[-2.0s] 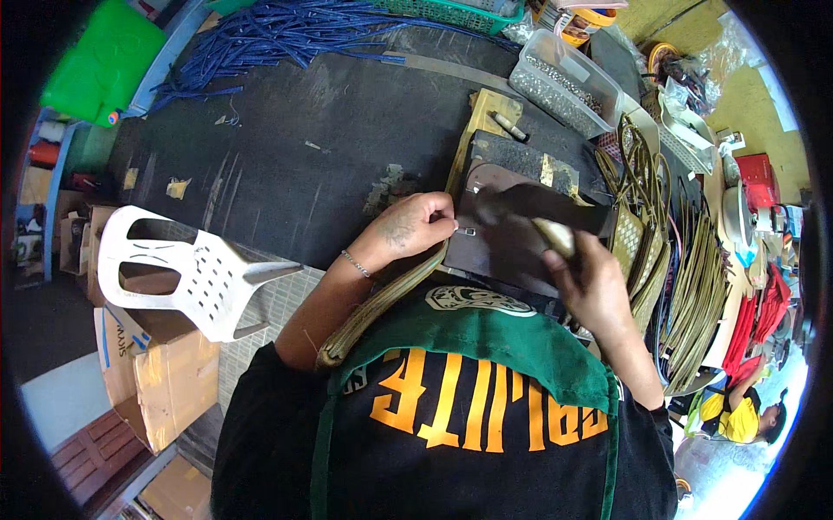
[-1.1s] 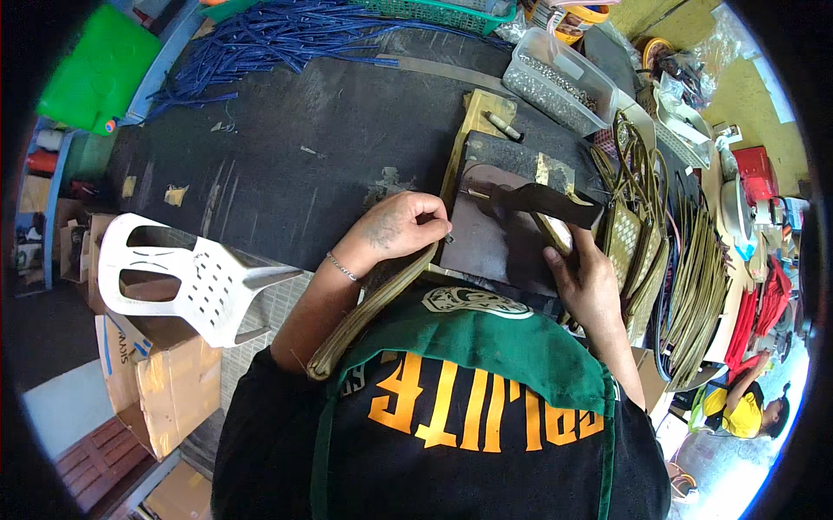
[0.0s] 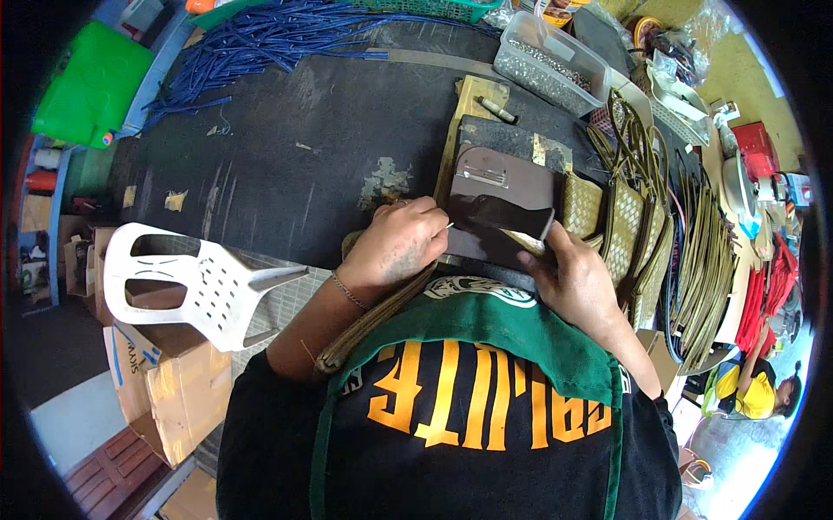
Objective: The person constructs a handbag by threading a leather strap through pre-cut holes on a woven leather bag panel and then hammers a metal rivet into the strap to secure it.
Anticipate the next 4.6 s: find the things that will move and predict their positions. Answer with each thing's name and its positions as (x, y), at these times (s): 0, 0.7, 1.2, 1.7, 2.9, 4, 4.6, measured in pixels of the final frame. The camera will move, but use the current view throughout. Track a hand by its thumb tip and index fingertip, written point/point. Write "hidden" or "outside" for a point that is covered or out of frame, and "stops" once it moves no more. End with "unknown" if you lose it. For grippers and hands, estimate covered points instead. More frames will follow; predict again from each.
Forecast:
wooden-handled hammer: (521, 233) (522, 234) (523, 235) (537, 206) (542, 105) stops
olive woven zip pouch: (372, 321) (371, 320) (372, 321) (370, 316) (418, 337) (604, 399) (596, 414)
olive leather strap: hidden hidden hidden hidden hidden (704, 311) (707, 348)
left hand: (442, 232)/(436, 230) (442, 233)/(436, 232) (441, 234)/(435, 232) (439, 232)/(431, 230) (545, 290)/(543, 292) (665, 354)/(663, 349) (652, 364)/(640, 372)
right hand: (530, 259)/(542, 230) (527, 258)/(538, 229) (527, 256)/(539, 230) (542, 231)/(557, 207) (673, 256)/(679, 254) (690, 332)/(688, 329) (726, 338)/(726, 328)

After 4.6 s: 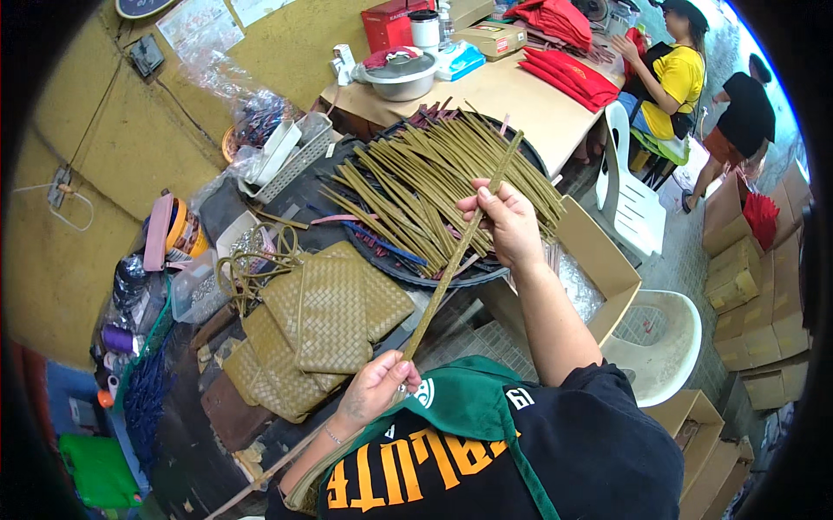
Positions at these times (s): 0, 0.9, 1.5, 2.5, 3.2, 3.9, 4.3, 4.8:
olive woven zip pouch: (319, 478) (325, 456) (335, 450) (346, 452) (343, 449) (345, 463) (298, 512) outside
olive leather strap: (465, 243) (461, 242) (459, 250) (435, 243) (420, 253) (407, 247) (259, 316) (207, 364)
left hand: (405, 363)/(414, 377) (397, 356)/(391, 333) (399, 350)/(392, 340) (401, 361)/(410, 363) (397, 351)/(400, 346) (395, 356)/(393, 356) (301, 408)/(299, 404) (251, 431)/(246, 427)
right hand: (482, 191)/(473, 183) (495, 178)/(488, 156) (490, 183)/(489, 163) (421, 279)/(412, 266) (406, 306)/(397, 277) (404, 270)/(395, 256) (246, 223)/(243, 217) (269, 234)/(276, 234)

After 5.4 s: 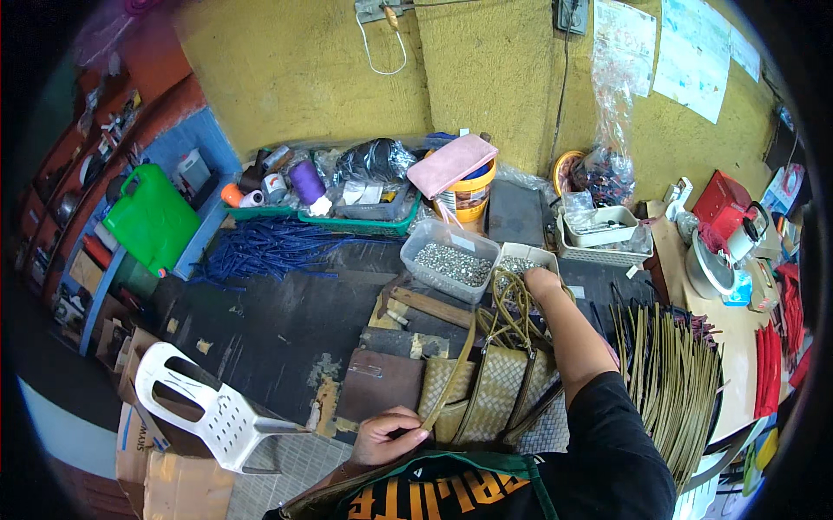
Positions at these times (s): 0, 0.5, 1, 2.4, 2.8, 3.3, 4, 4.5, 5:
olive woven zip pouch: (332, 491) (332, 503) (353, 498) outside outside outside outside stops
olive leather strap: (459, 361) (457, 370) (511, 394) (612, 479) (622, 490) (619, 491) (636, 517) outside outside
left hand: (423, 433)/(426, 428) (417, 444)/(419, 439) (470, 450)/(472, 449) (564, 504)/(566, 501) (568, 514)/(571, 508) outside outside outside outside
right hand: (530, 277)/(531, 278) (537, 263)/(536, 258) (584, 363)/(587, 357) (573, 507)/(574, 503) (580, 511)/(598, 502) (589, 501)/(605, 484) (681, 446)/(676, 440) (653, 475)/(659, 466) outside

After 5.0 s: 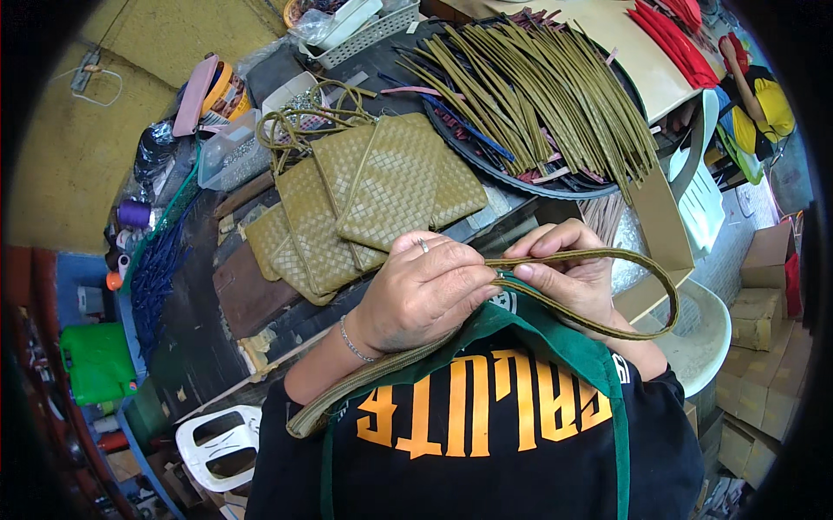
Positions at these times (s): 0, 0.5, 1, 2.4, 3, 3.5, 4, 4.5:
olive leather strap: (625, 257) (621, 264) (611, 268) (609, 249) (607, 250) (606, 259) (609, 256) (606, 339)
left hand: (488, 291)/(489, 278) (483, 292)/(479, 277) (481, 293)/(473, 276) (485, 304)/(481, 288) (478, 295)/(482, 283) (472, 290)/(472, 272) (484, 280)/(482, 262) (480, 291)/(487, 277)
right hand: (526, 269)/(540, 251) (521, 279)/(537, 260) (515, 278)/(529, 260) (522, 276)/(538, 254) (513, 275)/(528, 254) (505, 286)/(512, 264) (497, 275)/(520, 257) (516, 293)/(539, 292)

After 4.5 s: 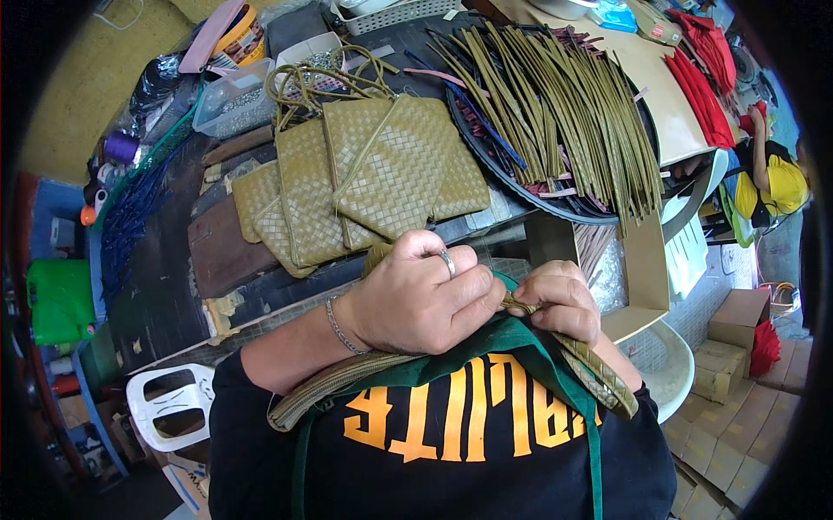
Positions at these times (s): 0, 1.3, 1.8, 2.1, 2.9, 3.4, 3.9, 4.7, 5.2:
olive woven zip pouch: (338, 378) (185, 395) (179, 376) (189, 401) (182, 382) (184, 391) (184, 391) (193, 381) (209, 381)
olive leather strap: (592, 370) (249, 220) (253, 205) (267, 229) (324, 291) (316, 302) (324, 304) (326, 223) (309, 158)
left hand: (474, 300)/(485, 288) (212, 307)/(201, 296) (213, 292)/(207, 281) (223, 315)/(216, 302) (247, 292)/(244, 283) (246, 302)/(245, 284) (249, 299)/(249, 291) (253, 290)/(235, 220) (270, 277)/(269, 228)
right hand: (511, 309)/(537, 314) (276, 106)/(278, 107) (268, 100)/(271, 101) (261, 98)/(259, 92) (260, 278)/(248, 266) (258, 284)/(243, 274) (272, 295)/(250, 281) (260, 281)/(257, 259) (270, 265)/(270, 253)

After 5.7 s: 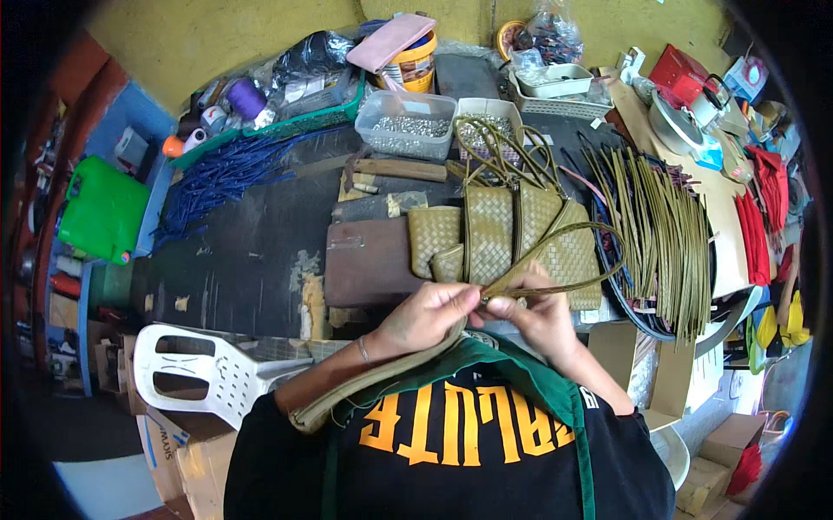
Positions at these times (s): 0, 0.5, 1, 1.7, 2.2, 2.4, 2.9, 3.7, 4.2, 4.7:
olive woven zip pouch: (364, 381) (372, 393) (380, 392) (371, 425) (382, 392) (396, 394) (441, 375) (410, 365) (439, 326) (560, 344)
olive leather strap: (553, 247) (546, 259) (537, 253) (359, 265) (370, 265) (402, 244) (509, 206) (488, 208) (515, 198) (683, 200)
stack of olive woven pouches: (504, 238) (504, 238) (504, 238) (504, 238) (504, 238) (504, 238) (536, 230) (538, 237) (552, 226) (645, 219)
left hand: (480, 296)/(488, 310) (483, 311)/(484, 327) (477, 292)/(487, 300) (359, 322)/(382, 308) (400, 300)/(406, 285) (434, 297)/(440, 293) (514, 274)/(522, 280) (489, 267)/(493, 262) (524, 250)/(537, 240) (663, 252)/(653, 228)
right hand: (490, 304)/(493, 291) (491, 293)/(498, 286) (554, 231)/(550, 230) (556, 278)/(567, 242) (593, 317)/(600, 292) (580, 320)/(586, 282) (557, 296)/(580, 256) (499, 318)/(526, 264) (573, 237)/(586, 212) (656, 252)/(635, 228)

